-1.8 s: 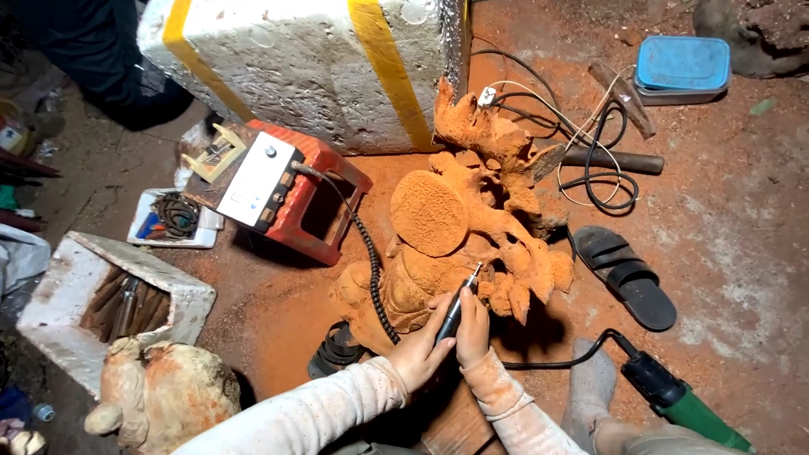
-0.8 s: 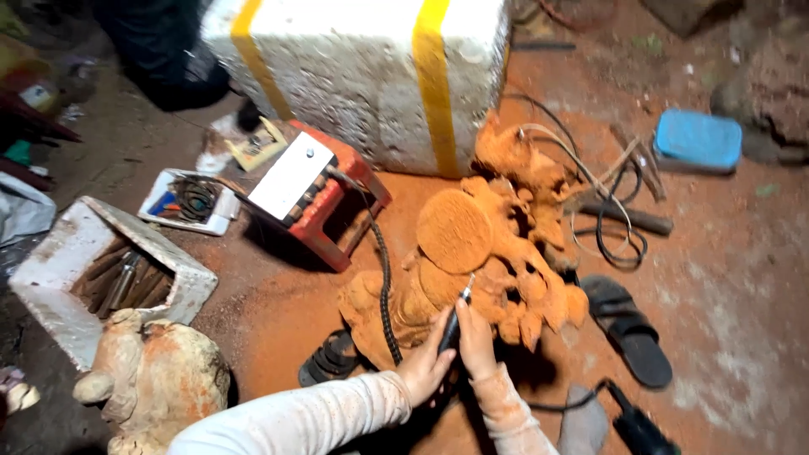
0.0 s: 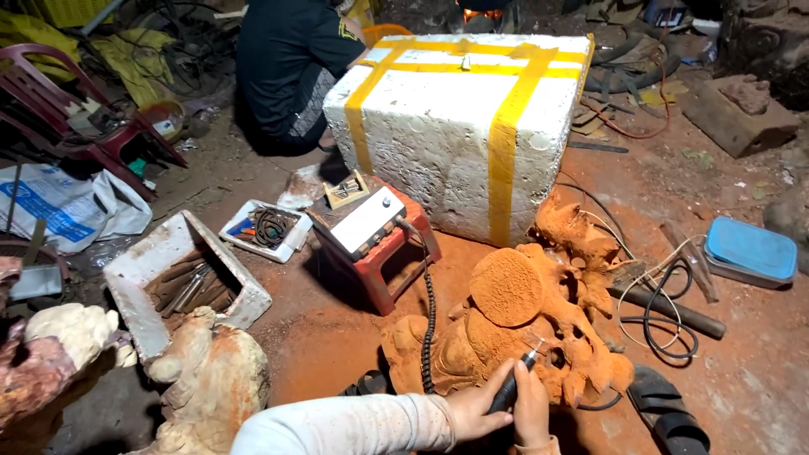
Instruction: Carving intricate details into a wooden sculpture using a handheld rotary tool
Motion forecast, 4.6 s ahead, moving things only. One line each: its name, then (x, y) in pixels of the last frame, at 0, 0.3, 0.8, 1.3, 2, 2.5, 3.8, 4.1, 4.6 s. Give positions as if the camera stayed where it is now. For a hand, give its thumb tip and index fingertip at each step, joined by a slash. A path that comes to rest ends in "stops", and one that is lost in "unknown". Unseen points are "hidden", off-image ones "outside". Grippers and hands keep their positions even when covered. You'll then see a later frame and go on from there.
black handheld rotary carving tool: (508, 389) (513, 402) (519, 405) (536, 413) (535, 409) (517, 404) (502, 390) stops
left hand: (505, 417)/(511, 358) (488, 326)/(473, 266) (474, 339)/(457, 290) (437, 335)/(421, 295) (434, 324)/(409, 290) (481, 384)/(480, 360) (495, 416)/(507, 360) (496, 418)/(515, 364) (496, 416)/(513, 359)
right hand: (523, 367)/(507, 384) (533, 367)/(510, 377) (533, 368)/(511, 371) (549, 384)/(529, 394) (551, 377)/(539, 391) (539, 372)/(523, 379) (514, 365)/(496, 381) (521, 371)/(504, 386) (520, 369)/(506, 384)

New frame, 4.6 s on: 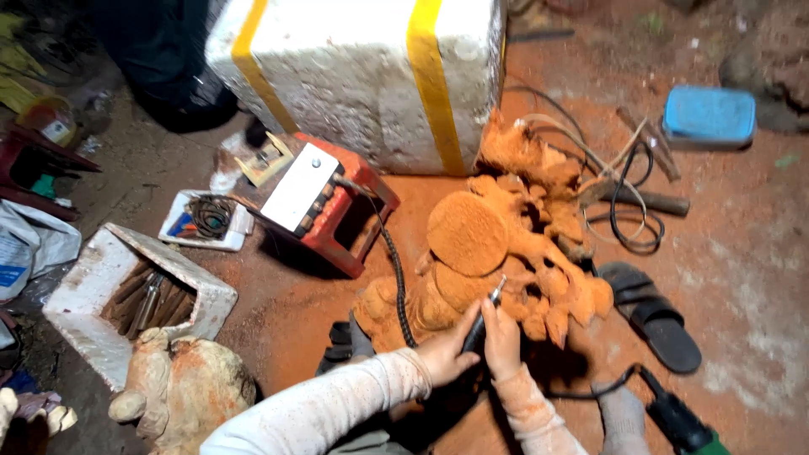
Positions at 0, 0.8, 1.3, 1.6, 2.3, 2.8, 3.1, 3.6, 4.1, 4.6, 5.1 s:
left hand: (472, 359)/(478, 300) (471, 350)/(481, 295) (473, 350)/(481, 292) (484, 316)/(500, 300) (470, 351)/(482, 295) (468, 357)/(477, 298) (468, 359)/(476, 299) (467, 360)/(476, 301) (469, 359)/(476, 299) (466, 360)/(471, 302) (470, 362)/(478, 306)

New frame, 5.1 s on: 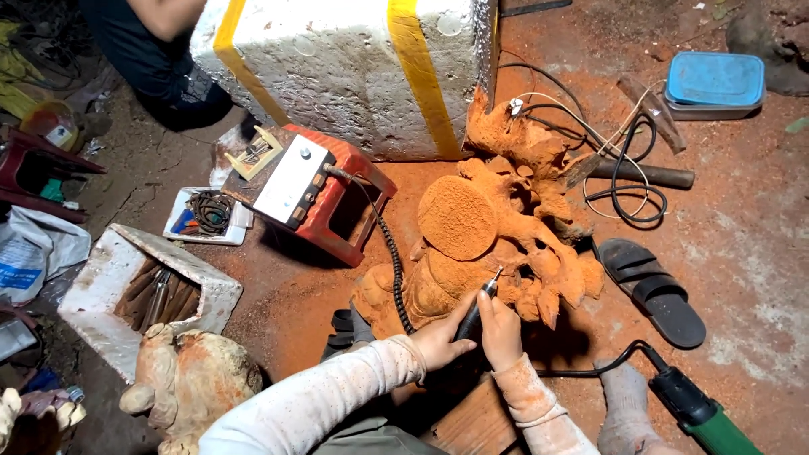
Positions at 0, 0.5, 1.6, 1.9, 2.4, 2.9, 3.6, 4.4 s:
left hand: (471, 347)/(476, 290) (478, 350)/(483, 293) (470, 344)/(470, 287) (467, 339)/(466, 283) (466, 341)/(468, 284) (465, 340)/(469, 283) (462, 341)/(461, 284) (490, 352)/(486, 294)
right hand: (483, 295)/(479, 320) (493, 298)/(485, 318) (480, 292)/(470, 311) (475, 287)/(466, 307) (479, 289)/(471, 309) (479, 288)/(472, 310) (469, 288)/(464, 311) (495, 291)/(486, 317)

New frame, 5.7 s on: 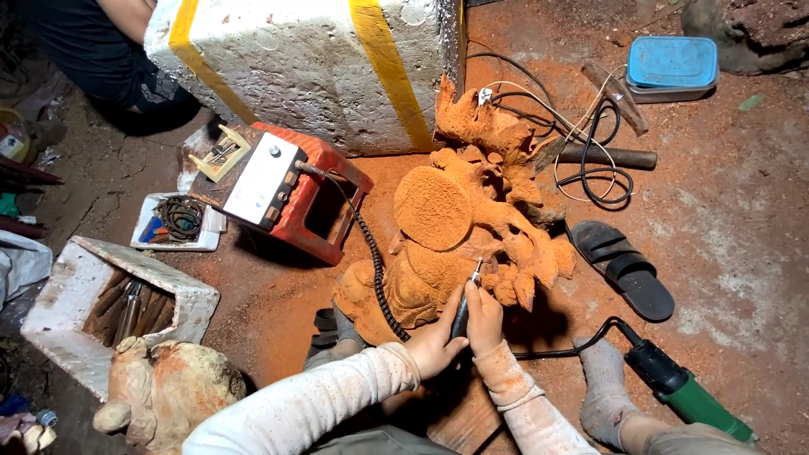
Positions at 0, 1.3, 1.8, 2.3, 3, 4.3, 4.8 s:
left hand: (459, 342)/(458, 285) (458, 332)/(452, 278) (459, 327)/(450, 274) (461, 331)/(456, 275) (467, 334)/(464, 275) (474, 333)/(463, 271) (483, 334)/(479, 277)
right hand: (472, 287)/(464, 307) (461, 277)/(456, 304) (456, 270)/(453, 297) (468, 271)/(462, 297) (476, 273)/(467, 299) (469, 270)/(462, 296) (479, 265)/(467, 285)

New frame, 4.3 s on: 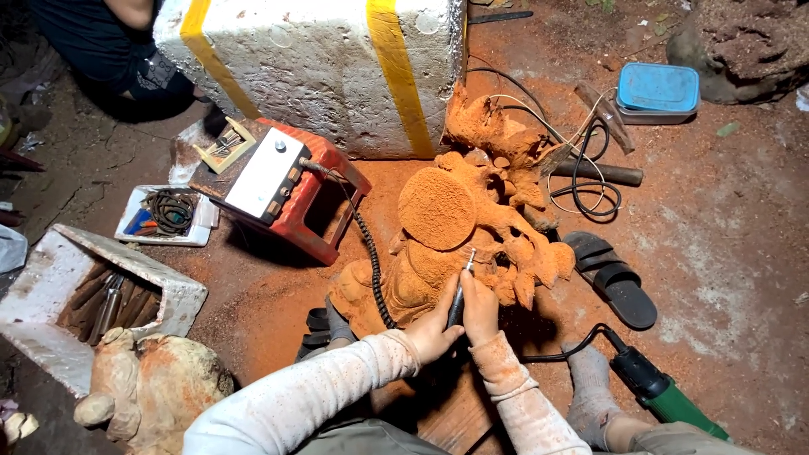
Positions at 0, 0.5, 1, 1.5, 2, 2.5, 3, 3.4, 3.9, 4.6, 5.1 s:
black handheld rotary carving tool: (456, 306) (472, 303) (465, 305) (460, 306) (460, 302) (456, 302) (441, 305) (432, 310) (444, 312) (445, 310) (441, 306)
left hand: (471, 333)/(462, 273) (480, 333)/(477, 278) (461, 331)/(463, 280) (461, 330)/(460, 285) (462, 330)/(458, 282) (455, 329)/(455, 281) (445, 333)/(438, 287) (440, 333)/(429, 288) (440, 338)/(441, 289) (442, 337)/(443, 285) (442, 333)/(436, 281)
right hand: (465, 273)/(457, 298) (477, 267)/(465, 286) (483, 280)/(461, 287) (479, 282)/(457, 286) (478, 276)/(442, 286) (477, 275)/(441, 286) (455, 276)/(433, 291) (438, 278)/(428, 302) (454, 287)/(441, 306) (456, 283)/(442, 303) (448, 277)/(440, 301)

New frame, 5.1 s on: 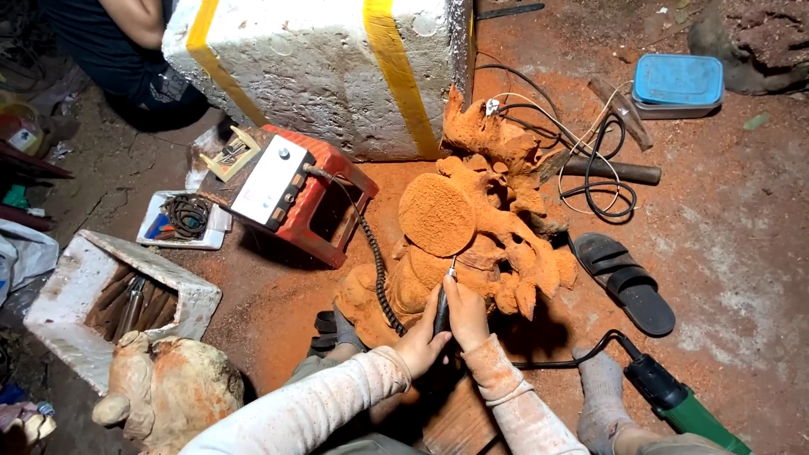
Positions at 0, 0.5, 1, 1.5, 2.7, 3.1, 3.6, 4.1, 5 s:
black handheld rotary carving tool: (442, 310) (445, 312) (456, 316) (465, 315) stops
left hand: (444, 337)/(438, 284) (444, 337)/(441, 285) (452, 343)/(452, 289) (466, 342)/(462, 289) (473, 342)/(468, 293) (464, 343)/(461, 289) stops
right hand: (449, 281)/(442, 304) (452, 282)/(440, 300) (467, 287)/(451, 300) (472, 281)/(456, 305) (476, 274)/(460, 304) (485, 284)/(457, 297) (485, 285)/(455, 300) (484, 284)/(453, 298) (487, 278)/(457, 292)

